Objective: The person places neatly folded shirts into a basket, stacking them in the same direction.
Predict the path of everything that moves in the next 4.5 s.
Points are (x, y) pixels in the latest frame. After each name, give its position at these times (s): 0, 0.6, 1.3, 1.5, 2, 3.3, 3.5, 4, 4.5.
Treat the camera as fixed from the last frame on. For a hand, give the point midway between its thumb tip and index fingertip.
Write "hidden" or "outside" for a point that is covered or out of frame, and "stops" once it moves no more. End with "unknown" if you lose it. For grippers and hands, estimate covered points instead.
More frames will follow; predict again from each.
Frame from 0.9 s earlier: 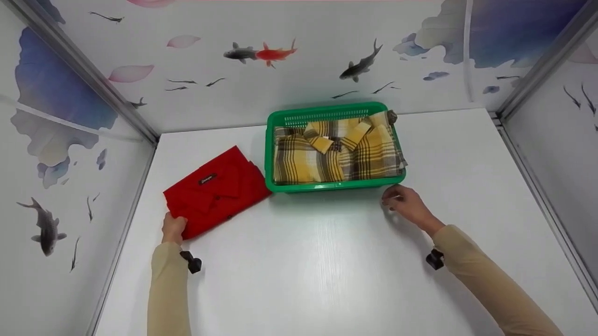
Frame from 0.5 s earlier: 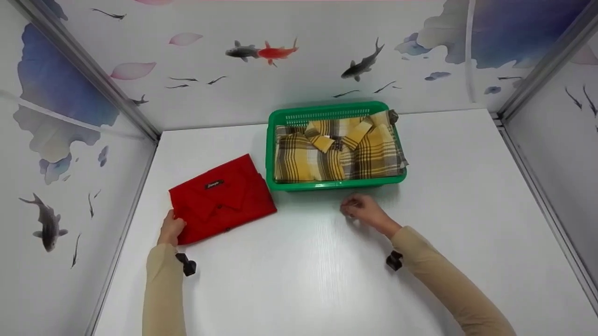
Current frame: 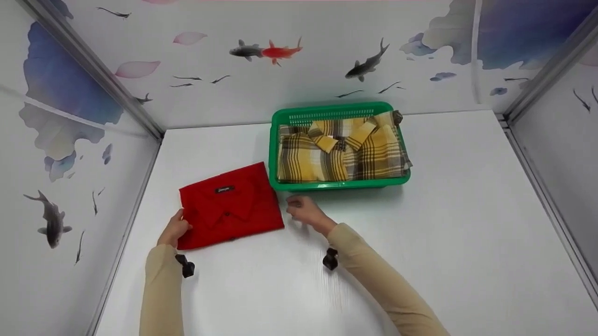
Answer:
folded red collared shirt: (231, 207) (234, 218) (242, 224) (243, 225) (237, 226) (287, 193) (303, 185) (328, 160) hidden
left hand: (194, 218) (206, 221) (214, 226) (213, 222) (207, 222) (247, 195) (261, 186) (285, 159) unknown
right hand: (293, 206) (276, 211) (282, 213) (284, 213) (277, 208) (337, 178) (352, 173) (379, 152) unknown

